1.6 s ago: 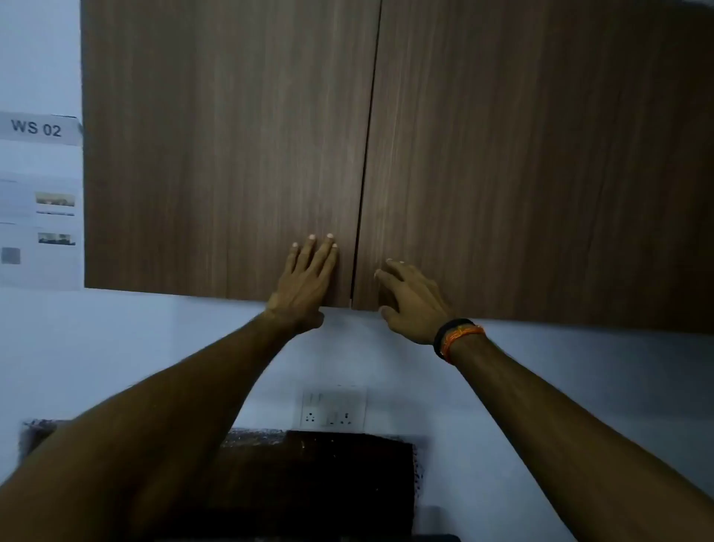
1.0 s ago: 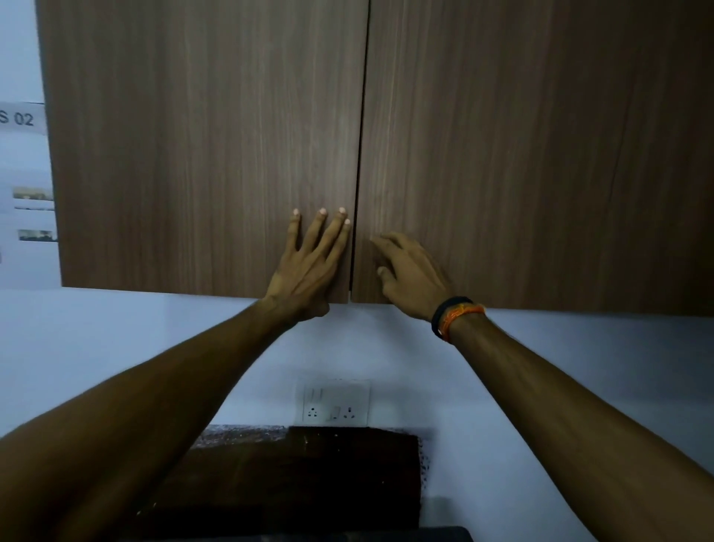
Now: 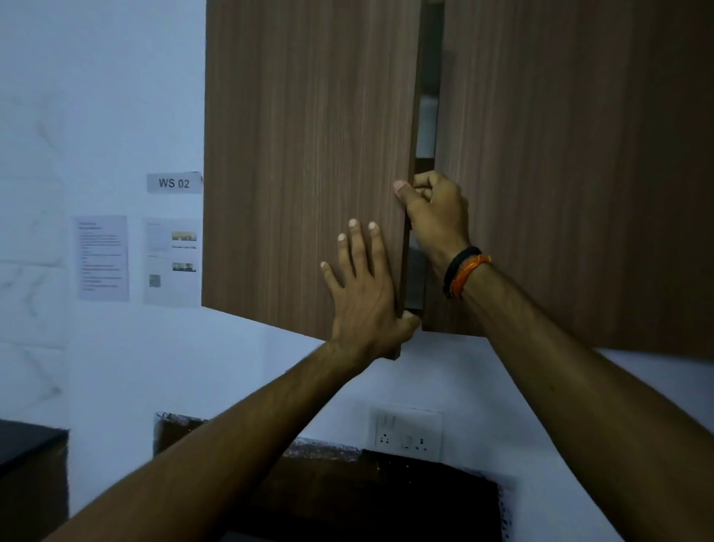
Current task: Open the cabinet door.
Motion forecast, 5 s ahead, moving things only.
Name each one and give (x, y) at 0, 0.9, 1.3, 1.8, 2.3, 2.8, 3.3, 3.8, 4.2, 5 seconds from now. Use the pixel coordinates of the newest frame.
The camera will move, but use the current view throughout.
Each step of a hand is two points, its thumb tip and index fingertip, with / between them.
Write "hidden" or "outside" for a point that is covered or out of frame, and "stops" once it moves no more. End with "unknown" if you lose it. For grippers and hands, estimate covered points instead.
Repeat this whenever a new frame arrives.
wooden cabinet door: (307, 156) (176, 129) (94, 125) (19, 115) outside outside outside outside outside hidden
wooden cabinet door: (569, 168) (569, 168) (569, 168) (569, 168) (569, 168) (569, 168) (569, 168) (569, 168) (553, 205) (563, 212)
left hand: (419, 311)/(369, 227) (199, 326)/(157, 210) outside outside outside outside (208, 310)/(197, 260) (374, 310)/(378, 271) (465, 293)/(449, 260) (449, 274)/(434, 269)
right hand: (400, 180)/(403, 192) (150, 116)/(202, 65) (39, 170)/(50, 99) outside outside (117, 288)/(89, 226) (278, 267)/(265, 223) (447, 260)/(438, 227) (510, 254)/(509, 206) (490, 247)/(508, 210)

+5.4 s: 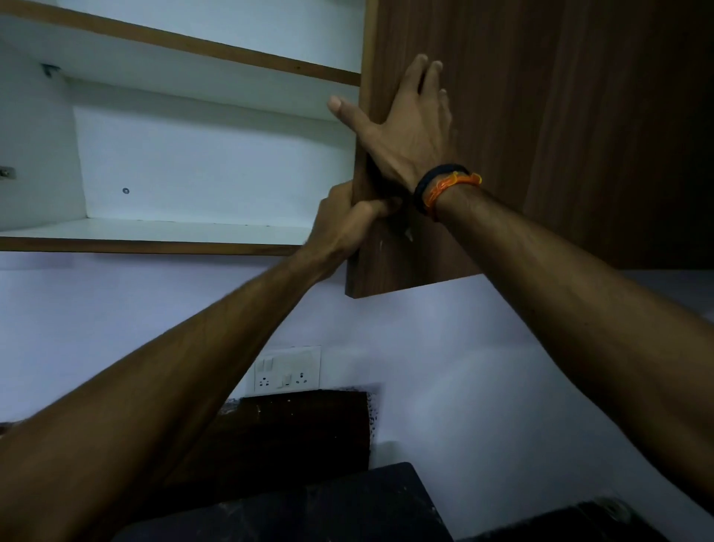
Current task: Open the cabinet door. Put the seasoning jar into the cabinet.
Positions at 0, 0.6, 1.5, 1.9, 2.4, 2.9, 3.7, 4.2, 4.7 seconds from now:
wooden cabinet door: (446, 140) (512, 160) outside outside outside outside outside hidden hidden
left hand: (389, 198)/(384, 191) (519, 236)/(499, 157) outside outside outside (614, 316)/(641, 238) (309, 349)/(312, 289) (210, 541)/(208, 462) outside
right hand: (337, 102)/(425, 61) (494, 76)/outside outside outside outside outside (351, 328)/(343, 291) (239, 508)/(228, 465) outside

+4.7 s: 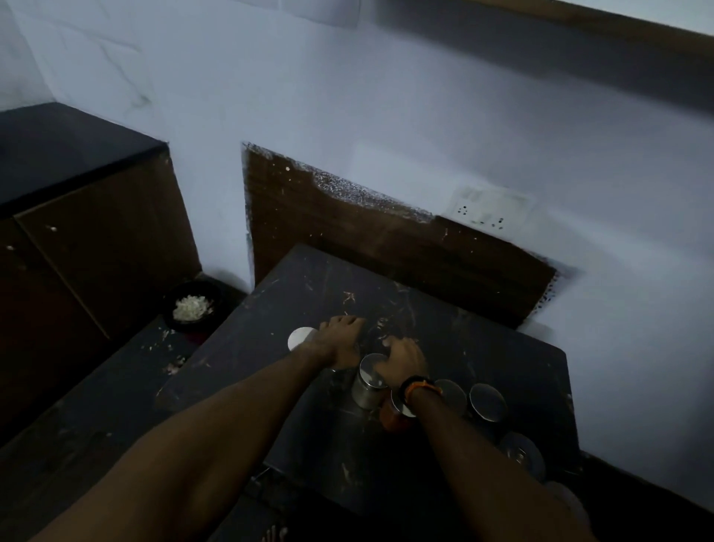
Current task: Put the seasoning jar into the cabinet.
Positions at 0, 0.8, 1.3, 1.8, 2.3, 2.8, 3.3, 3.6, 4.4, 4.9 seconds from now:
steel-lidded glass jar of brown spice: (370, 382) (369, 376) (393, 318) (411, 245) (459, 175) (488, 136) (520, 35) outside outside outside
left hand: (362, 356)/(364, 316) (354, 364)/(351, 331) (360, 303)/(368, 307) (384, 243)/(410, 259) (457, 203)/(448, 195) (503, 185)/(461, 140) (539, 96)/(497, 25) (522, 53)/outside outside outside
right hand: (379, 363)/(384, 345) (360, 372)/(373, 348) (393, 310)/(402, 279) (434, 241)/(432, 198) (493, 152)/(489, 134) (517, 100)/(519, 91) outside outside outside outside

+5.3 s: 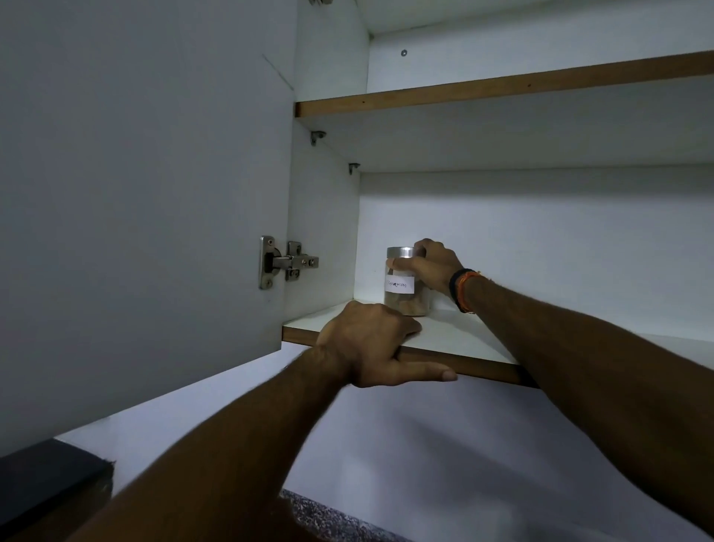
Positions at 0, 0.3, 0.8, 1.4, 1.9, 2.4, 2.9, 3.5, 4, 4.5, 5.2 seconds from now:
steel-lidded glass jar of brown spice: (407, 282) (398, 281) (386, 279) stops
left hand: (449, 365)/(397, 349) (448, 366)/(398, 349) (445, 365)/(394, 347) (443, 361)/(416, 332) (450, 358)/(439, 340) (505, 517)/(487, 400) outside outside outside outside outside
right hand: (390, 261)/(408, 259) (386, 262)/(402, 266) (376, 264)/(390, 265) (383, 268)/(394, 253) (429, 323)/(434, 294) (533, 461)/(534, 390) outside unknown

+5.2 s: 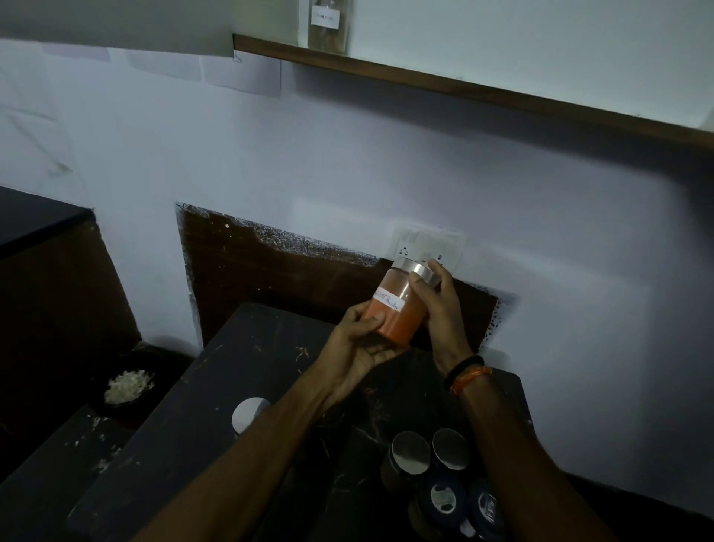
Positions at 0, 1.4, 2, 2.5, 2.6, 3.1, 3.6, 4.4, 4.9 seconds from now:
steel-lidded glass jar of red chilli powder: (400, 302) (443, 43) outside outside outside (378, 13) (367, 27) stops
left hand: (386, 319)/(384, 303) (420, 78)/(416, 46) (391, 67)/(379, 72) (388, 69)/(393, 57) (388, 69)/(390, 57) (386, 71)/(381, 62) (384, 70)/(379, 59) (383, 75)/(377, 59) (381, 69)/(379, 62)
right hand: (413, 278)/(428, 258) outside outside outside outside outside outside (362, 0)/outside outside

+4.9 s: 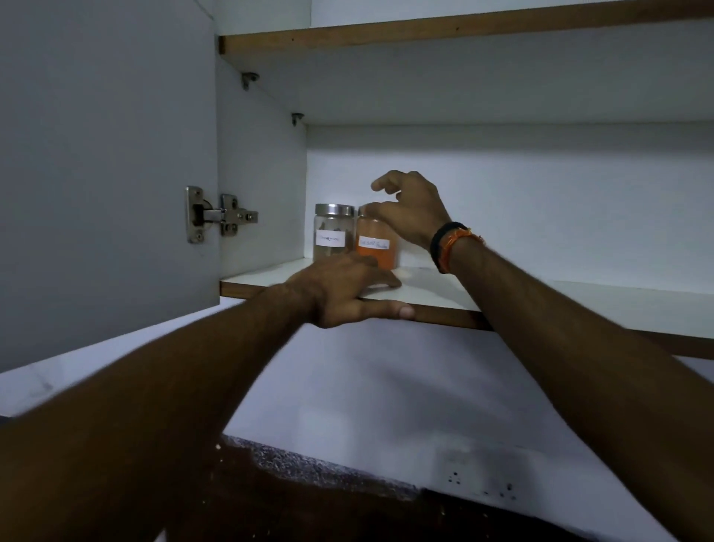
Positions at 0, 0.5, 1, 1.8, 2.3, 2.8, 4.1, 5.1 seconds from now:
left hand: (403, 305)/(396, 285) (410, 302)/(397, 282) (455, 405)/(458, 332) outside outside outside outside outside
right hand: (367, 206)/(374, 185) (449, 259)/(440, 235) (508, 366)/(492, 333) outside outside outside outside outside/(562, 488)

